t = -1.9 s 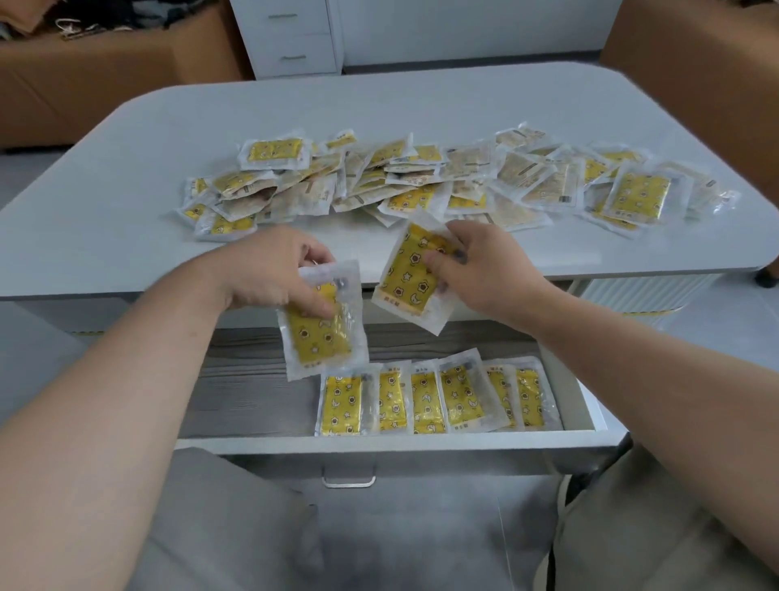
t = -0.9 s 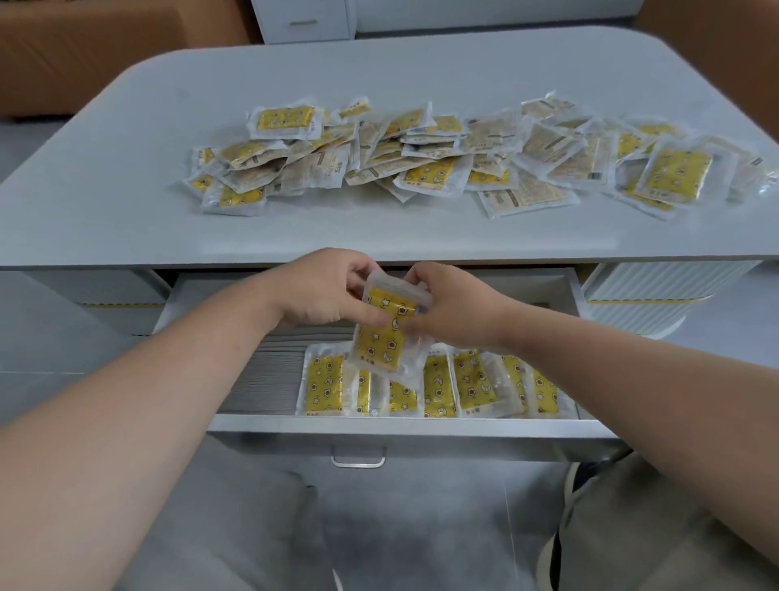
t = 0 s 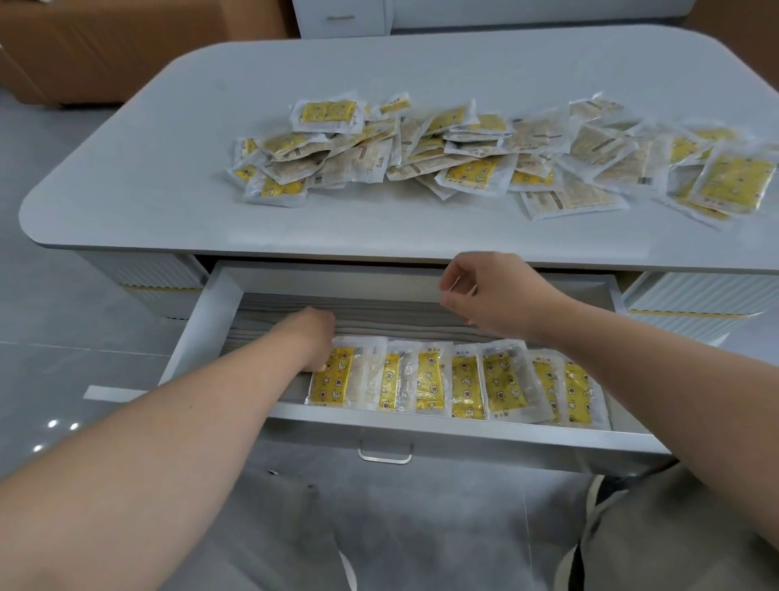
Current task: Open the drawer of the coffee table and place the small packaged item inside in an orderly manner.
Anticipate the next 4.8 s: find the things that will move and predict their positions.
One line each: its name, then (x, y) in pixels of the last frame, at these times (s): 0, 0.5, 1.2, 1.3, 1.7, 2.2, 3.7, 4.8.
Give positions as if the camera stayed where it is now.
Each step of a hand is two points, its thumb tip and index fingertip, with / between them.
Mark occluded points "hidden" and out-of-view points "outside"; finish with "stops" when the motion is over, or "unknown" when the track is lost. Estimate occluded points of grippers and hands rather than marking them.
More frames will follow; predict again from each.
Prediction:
yellow sachet: (572, 199) (569, 203) (539, 201) (530, 206) (454, 251) (423, 353) (278, 367) (283, 369)
yellow sachet: (426, 167) (426, 167) (426, 167) (434, 166) (413, 176) (301, 324) (310, 368) (310, 368)
left hand: (324, 368)/(321, 334) (335, 358)/(333, 341) (429, 216)/(412, 178) (425, 216)/(416, 174) (385, 176)/(387, 145) (317, 303)/(322, 282) (283, 367)/(264, 345) (368, 213)/(354, 180)
right hand: (442, 293)/(443, 292) (505, 227)/(549, 199) (476, 234)/(502, 206) (465, 251)/(497, 223) (477, 276)/(447, 237) (421, 338)/(427, 329) (410, 315)/(414, 309) (489, 213)/(489, 218)

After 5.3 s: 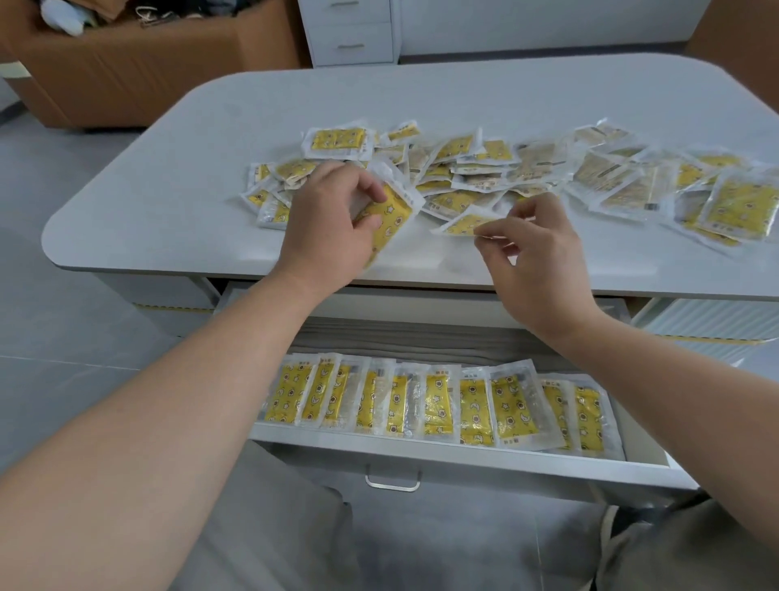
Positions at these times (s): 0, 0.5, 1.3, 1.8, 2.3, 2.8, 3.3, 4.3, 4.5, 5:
yellow sachet: (387, 213) (254, 373) (271, 390) (271, 390) (271, 390) (271, 390) hidden hidden hidden hidden
yellow sachet: (470, 224) (372, 309) (355, 334) (237, 384) (247, 394) (239, 390) hidden hidden hidden hidden
yellow sachet: (744, 205) (744, 205) (744, 205) (744, 205) (744, 205) (744, 205) (744, 205) (641, 228) (557, 240) (478, 242)
left hand: (372, 218)/(375, 198) (257, 369)/(271, 358) (355, 321)/(354, 318) (237, 368)/(229, 350) (241, 374)/(245, 363) (330, 291)/(315, 310) (555, 241)/(550, 208) (647, 208)/(631, 175) (573, 220)/(561, 184) (468, 229)/(462, 203)
right hand: (485, 238)/(481, 230) (394, 326)/(390, 316) (376, 375)/(370, 363) (389, 357)/(386, 352) (398, 352)/(393, 341) (413, 303)/(410, 300) (610, 188)/(626, 175) (658, 186)/(690, 176) (574, 194)/(606, 174) (506, 176)/(548, 162)

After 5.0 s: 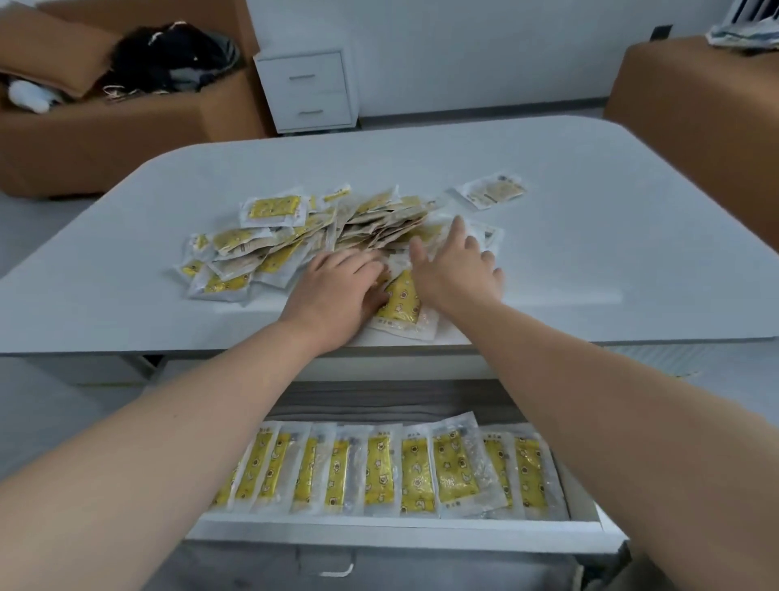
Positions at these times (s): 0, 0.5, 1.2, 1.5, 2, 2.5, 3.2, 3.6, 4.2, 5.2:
yellow sachet: (491, 190) (489, 192) (531, 266) (502, 312) (500, 310) (481, 392) (472, 409) (497, 428) (387, 438) (253, 456)
yellow sachet: (404, 301) (408, 295) (412, 291) (413, 297) (411, 302) (409, 333) (401, 331) (420, 380) (253, 427) (168, 473)
left hand: (387, 291)/(383, 266) (391, 309)/(386, 273) (429, 336)/(419, 281) (422, 348)/(408, 278) (420, 354)/(406, 285) (397, 334)/(400, 287) (392, 345)/(397, 284) (421, 374)/(413, 320) (248, 413)/(253, 399) (187, 474)/(178, 418)
right hand: (419, 240)/(461, 223) (489, 217)/(489, 193) (503, 276)/(542, 266) (503, 372)/(511, 325) (511, 306)/(516, 299) (483, 383)/(479, 371) (475, 395)/(464, 376) (500, 413)/(495, 394) (396, 428)/(386, 414) (262, 420)/(269, 414)

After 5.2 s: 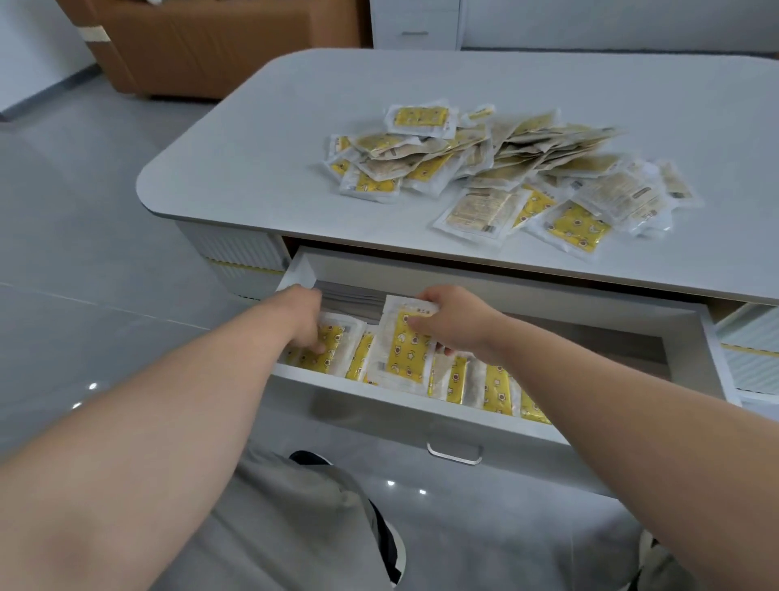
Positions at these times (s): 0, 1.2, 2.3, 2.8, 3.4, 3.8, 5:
yellow sachet: (405, 345) (355, 354) stops
yellow sachet: (480, 210) (480, 210) (455, 258) (396, 337) (386, 363) (390, 363) (382, 362)
yellow sachet: (576, 228) (576, 228) (542, 243) (505, 276) (491, 347) (473, 359) (431, 371)
left hand: (327, 353)/(314, 306) (394, 246)/(403, 243) (472, 225)/(468, 220) (405, 322)/(402, 320) (391, 357)/(395, 334) (398, 343)/(396, 307) (463, 267)/(439, 270)
right hand: (410, 317)/(410, 314) (397, 309)/(413, 303) (577, 245)/(568, 236) (512, 282)/(507, 276) (492, 337)/(494, 287) (480, 357)/(477, 310) (471, 329)/(474, 320)

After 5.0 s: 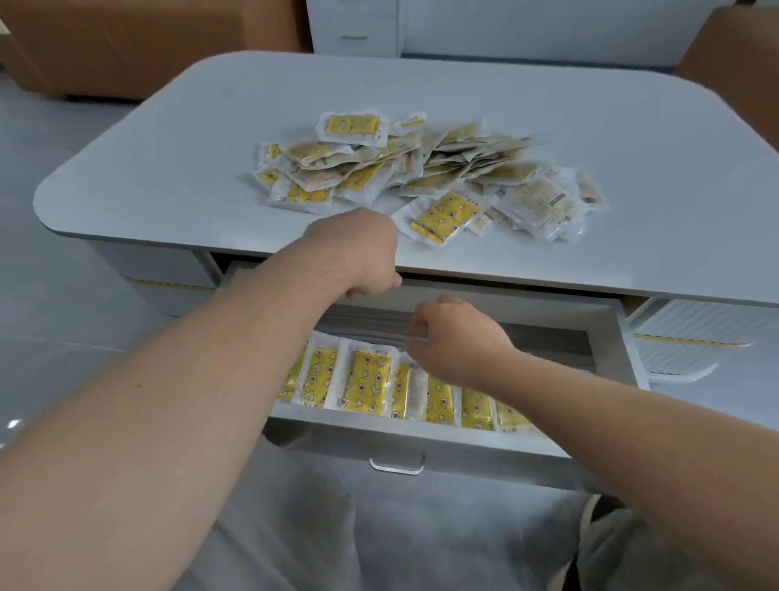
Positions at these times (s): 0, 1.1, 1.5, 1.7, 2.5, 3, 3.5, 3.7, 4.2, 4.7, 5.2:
yellow sachet: (443, 218) (463, 233) (458, 244) (453, 243) (429, 255) (407, 369) (406, 386) (403, 384) stops
yellow sachet: (540, 205) (517, 240) (509, 261) (534, 227) (517, 286) (492, 350) (467, 368) (454, 378) (439, 392) stops
left hand: (397, 275)/(374, 279) (462, 243)/(448, 245) (446, 252)/(433, 244) (449, 256)/(428, 227) (438, 261)/(430, 251) (417, 374)/(397, 355) (414, 382)/(392, 324) (400, 351)/(385, 332) (409, 323)/(374, 321) (451, 247)/(440, 242) (526, 277)/(498, 204)
right hand: (409, 337)/(413, 327) (488, 269)/(525, 249) (545, 269)/(521, 253) (568, 221)/(558, 217) (509, 288)/(507, 271) (484, 342)/(491, 323) (462, 356)/(486, 321) (450, 371)/(473, 347) (435, 390)/(461, 349) (494, 295)/(505, 290) (519, 247)/(541, 197)

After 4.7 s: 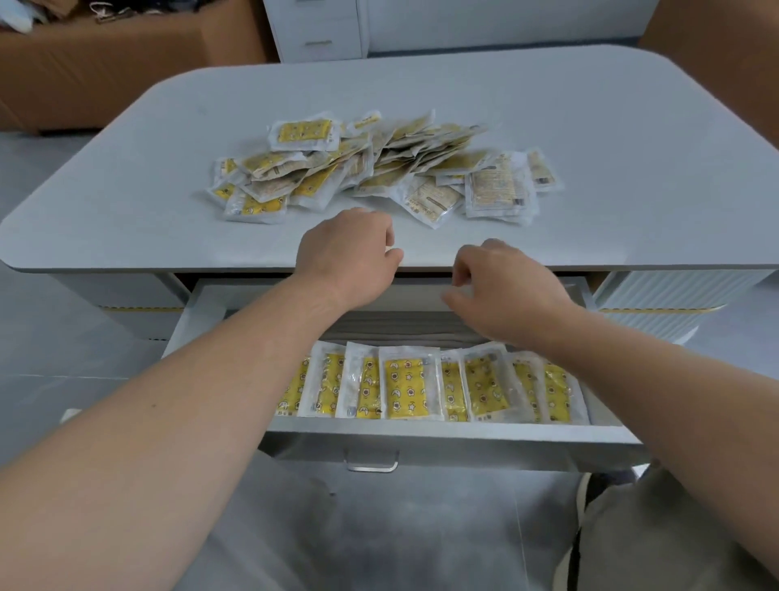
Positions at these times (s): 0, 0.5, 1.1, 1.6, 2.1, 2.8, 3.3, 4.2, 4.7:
yellow sachet: (494, 186) (494, 186) (488, 245) (497, 228) (499, 218) (470, 338) (442, 385) hidden hidden
yellow sachet: (428, 201) (428, 201) (431, 201) (434, 196) (437, 250) (394, 306) (378, 312) (453, 371) (471, 390)
left hand: (398, 244)/(388, 240) (475, 266)/(444, 196) (447, 297)/(427, 205) (451, 292)/(436, 206) (428, 296)/(429, 260) (406, 302)/(399, 293) (386, 304)/(382, 284) (457, 362)/(464, 342) (479, 387)/(476, 334)
right hand: (445, 287)/(456, 281) (468, 236)/(489, 185) (503, 287)/(485, 258) (545, 246)/(510, 222) (537, 238)/(507, 207) (473, 321)/(454, 284) (439, 375)/(435, 352) (521, 331)/(494, 317) (533, 337)/(508, 324)

